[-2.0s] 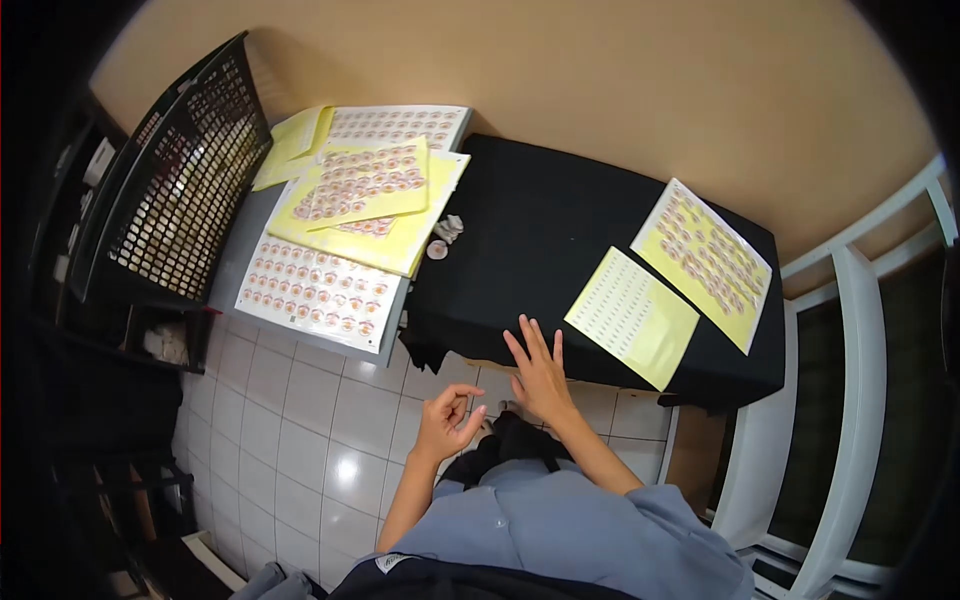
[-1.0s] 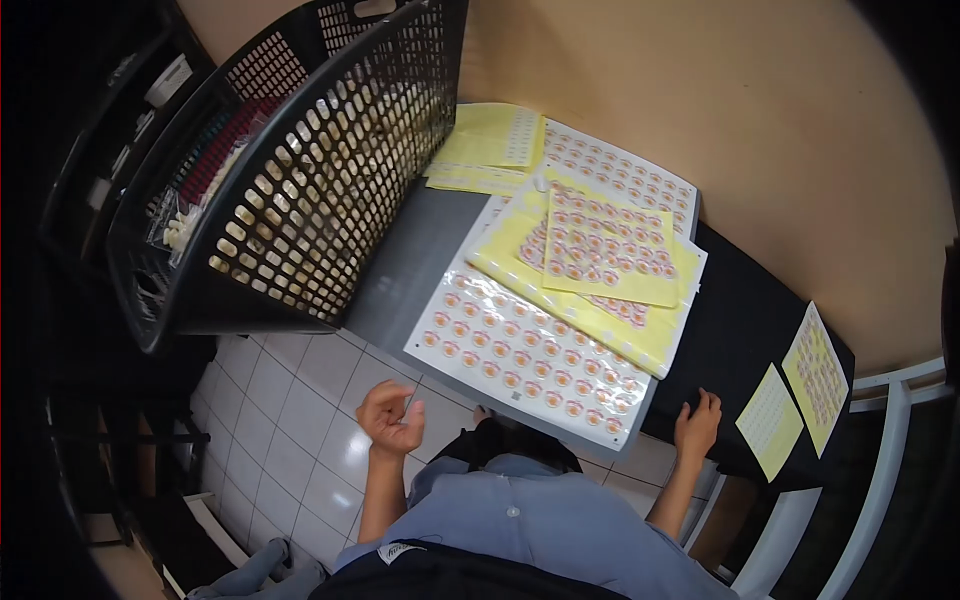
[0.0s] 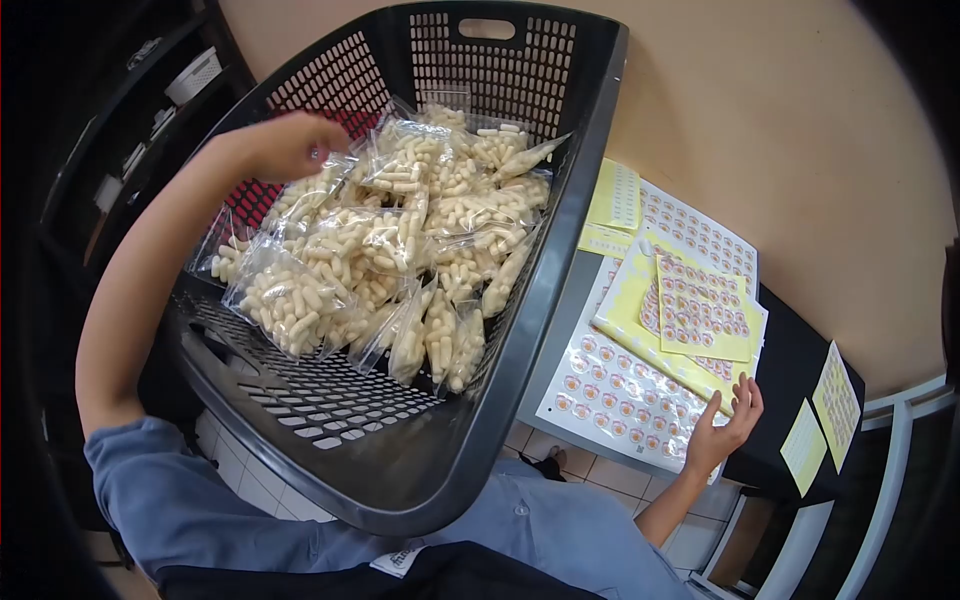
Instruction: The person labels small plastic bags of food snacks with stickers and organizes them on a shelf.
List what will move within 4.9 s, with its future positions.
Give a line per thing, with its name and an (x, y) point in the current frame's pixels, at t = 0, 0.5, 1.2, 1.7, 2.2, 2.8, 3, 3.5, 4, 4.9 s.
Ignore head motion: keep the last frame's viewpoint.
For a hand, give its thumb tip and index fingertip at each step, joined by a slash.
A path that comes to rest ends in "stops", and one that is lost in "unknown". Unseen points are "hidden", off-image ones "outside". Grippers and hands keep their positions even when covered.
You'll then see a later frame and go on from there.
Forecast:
clear bag of pale snack sticks: (225, 255) (238, 250) (705, 481) (871, 515) outside outside outside outside outside (770, 569)
left hand: (307, 171)/(333, 150) (263, 233)/(260, 231) unknown
right hand: (726, 398)/(747, 377) (710, 421)/(722, 405) (780, 458)/(792, 447) (841, 493)/(857, 485) (815, 584)/(815, 583) outside outside outside outside (754, 549)/(759, 543)

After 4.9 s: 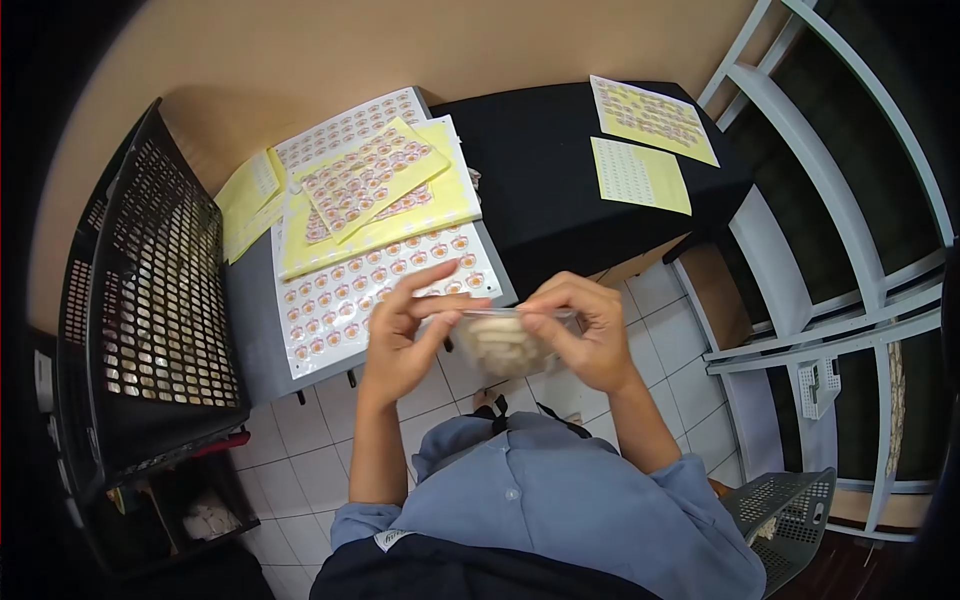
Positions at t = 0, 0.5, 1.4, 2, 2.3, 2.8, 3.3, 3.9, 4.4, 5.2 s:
clear bag of pale snack sticks: (504, 340) (380, 267) (284, 206) (284, 206) (284, 206) (284, 206) (622, 175) (854, 409) (873, 427) (895, 410)
round pink logo sticker: hidden hidden hidden hidden (386, 172) (570, 219) hidden hidden (846, 485) (873, 421)
left hand: (451, 311)/(449, 262) (309, 216)/(319, 205) (361, 208)/(362, 189) (363, 210)/(363, 190) (364, 212)/(365, 189) (367, 205)/(367, 179) (587, 116)/(613, 77) (832, 360)/(831, 360) (862, 399)/(859, 403) (887, 389)/(883, 392)
right hand: (526, 324)/(524, 312) (609, 405)/(609, 399) (381, 202)/(383, 195) (386, 194)/(388, 190) (394, 190)/(394, 183) (578, 233)/(579, 236) (643, 518)/(638, 522) outside (841, 492)/(844, 491) (868, 427)/(872, 427)

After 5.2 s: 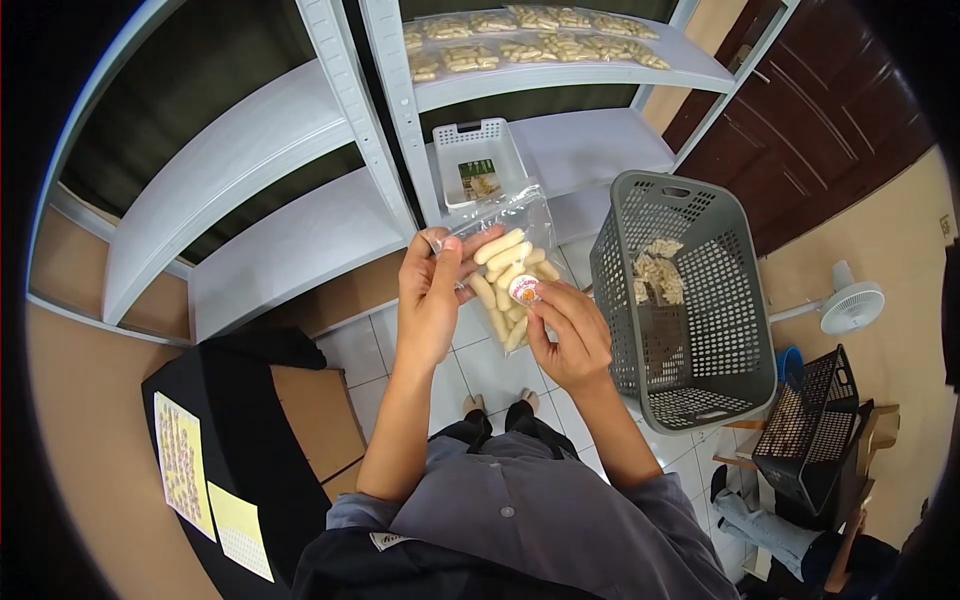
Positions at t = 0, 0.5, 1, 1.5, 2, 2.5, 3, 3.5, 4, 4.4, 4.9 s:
clear bag of pale snack sticks: (507, 273) (519, 239) (487, 375) (441, 598) outside outside outside (236, 593) (238, 578) (239, 578) (219, 581)
round pink logo sticker: (525, 289) (529, 266) (496, 375) (457, 563) outside outside outside hidden hidden hidden (235, 570)
small white date label: hidden hidden hidden hidden hidden hidden hidden hidden hidden (220, 528) (209, 573)
left hand: (450, 236)/(460, 241) (461, 211)/(468, 218) (421, 327)/(434, 315) (460, 577)/(425, 553) outside outside outside (241, 591)/(237, 576) (242, 577)/(240, 563) (242, 575)/(240, 563) (233, 570)/(216, 564)
right hand: (534, 310)/(538, 303) (537, 285)/(540, 275) (505, 376)/(527, 295) (453, 560)/(445, 507) outside outside (310, 584)/(297, 573) (227, 534)/(213, 522) (225, 531)/(218, 526) (223, 530)/(222, 528) (208, 571)/(207, 567)

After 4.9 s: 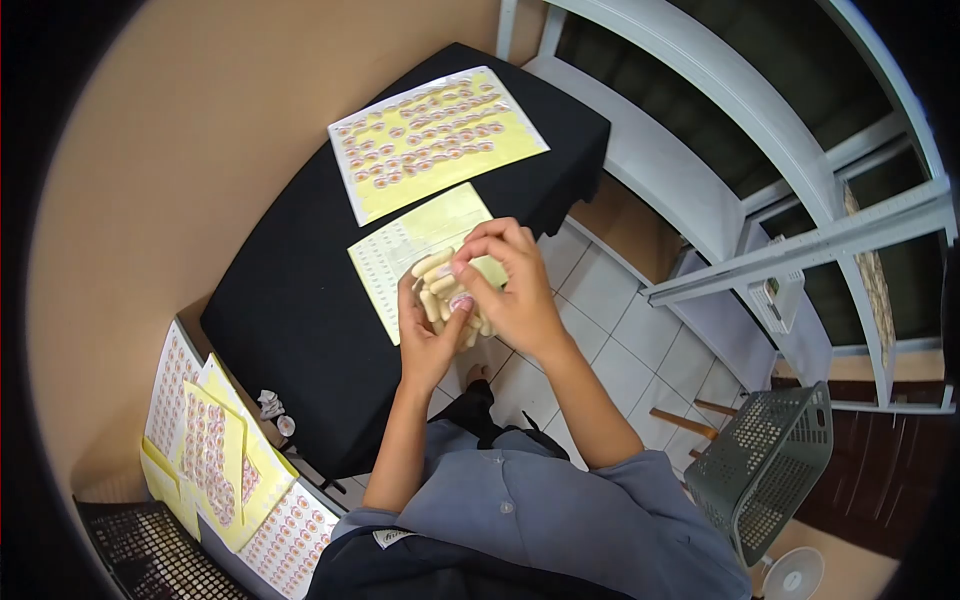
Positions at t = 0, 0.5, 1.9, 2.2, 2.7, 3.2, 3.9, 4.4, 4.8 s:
clear bag of pale snack sticks: (450, 292) (603, 339) (780, 444) (820, 405) (840, 394) (889, 389) (886, 362) stops
round pink logo sticker: (461, 303) hidden (784, 457) (823, 415) (843, 400) (891, 390) hidden hidden hidden
small white date label: (454, 268) (617, 337) (798, 432) (835, 389) hidden hidden hidden hidden hidden
left hand: (463, 300)/(424, 260) (627, 378)/(619, 313) (799, 430)/(797, 433) (839, 386)/(837, 394) (855, 371)/(853, 376) (896, 291)/(902, 275) (880, 237)/(893, 233) (885, 248)/(888, 226) (873, 338)/(884, 325)
right hand: (462, 265)/(467, 260) (628, 341)/(635, 335) (796, 459)/(805, 452) (815, 431)/(821, 423) (834, 414)/(841, 411) (887, 396)/(888, 405) (890, 372)/(888, 377) (804, 448)/(803, 446) (725, 459)/(717, 469)

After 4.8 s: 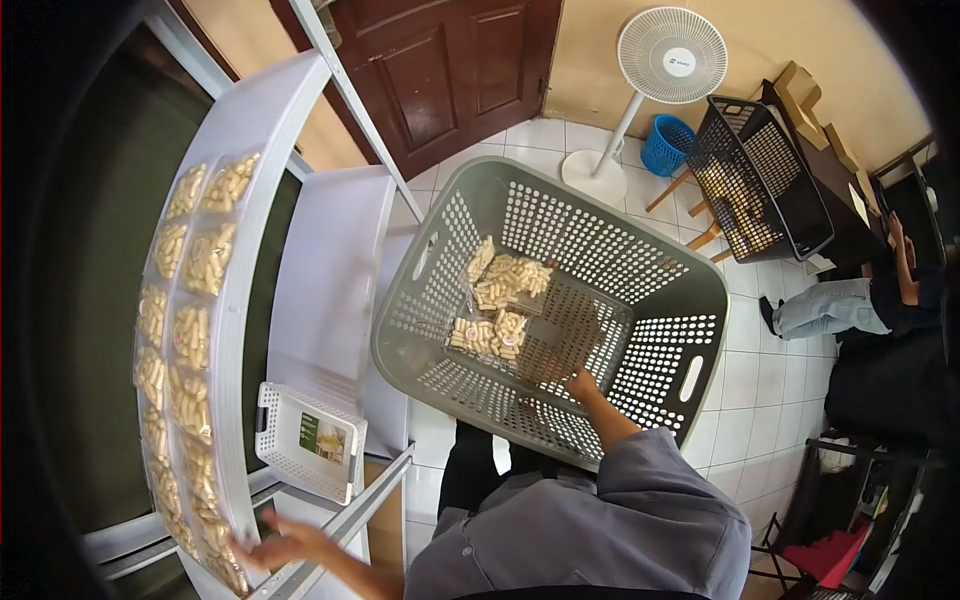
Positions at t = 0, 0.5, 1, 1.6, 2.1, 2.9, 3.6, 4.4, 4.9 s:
clear bag of pale snack sticks: (530, 277) (530, 277) (543, 288) (460, 379) (351, 204) (216, 128) (208, 146) stops
left hand: (260, 513)/(234, 545) (478, 420)/(443, 398) (478, 416)/(448, 395) (485, 390)/(466, 362) (311, 326)/(269, 284) (226, 212)/(212, 174) (223, 173)/(195, 138) (406, 334)/(389, 309) (408, 347)/(393, 324)
right hand: (557, 382)/(570, 371) (536, 337)/(544, 344) (550, 302)/(553, 300) (514, 361)/(496, 318) (384, 220)/(396, 185) (216, 117)/(226, 97) (249, 101)/(252, 88) (519, 292)/(536, 275) (542, 290)/(546, 285)

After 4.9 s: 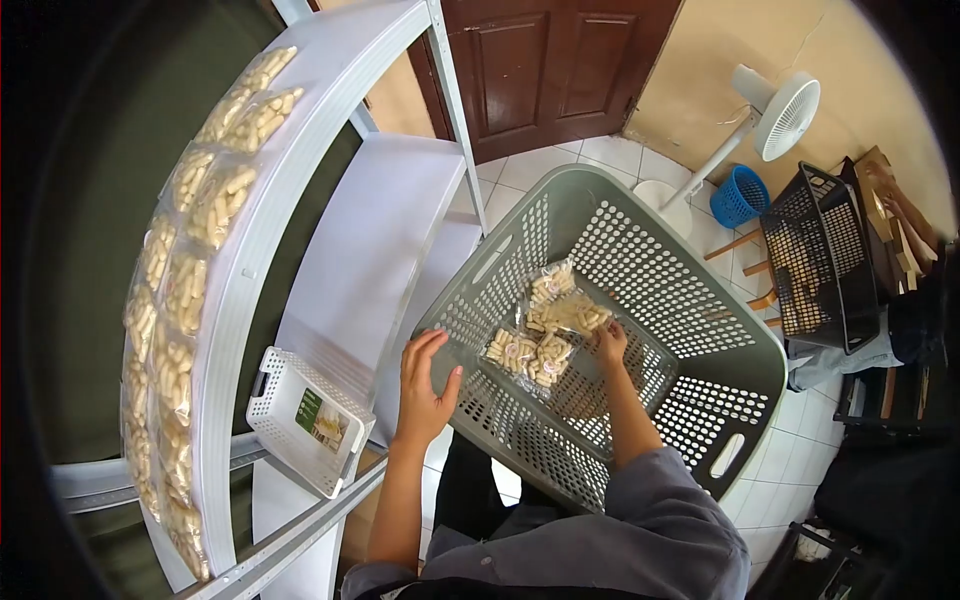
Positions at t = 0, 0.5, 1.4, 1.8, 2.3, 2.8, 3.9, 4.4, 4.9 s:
clear bag of pale snack sticks: (570, 313) (521, 331) (367, 5) (316, 29) (294, 35) (303, 29) stops
clear bag of pale snack sticks: (554, 280) (554, 280) (554, 280) (554, 280) (554, 280) (554, 280) (541, 288) (553, 307) (547, 318)
left hand: (455, 367)/(445, 337) (477, 346)/(467, 323) (427, 403)/(407, 356) (430, 401)/(411, 354) (423, 398)/(406, 351) (437, 396)/(405, 355) stops
right hand: (599, 323)/(604, 318) (568, 363)/(570, 338) outside (304, 18)/outside (298, 20)/outside (577, 287)/(580, 286) (532, 298)/(557, 269) (563, 304)/(571, 307) (552, 317)/(566, 318)

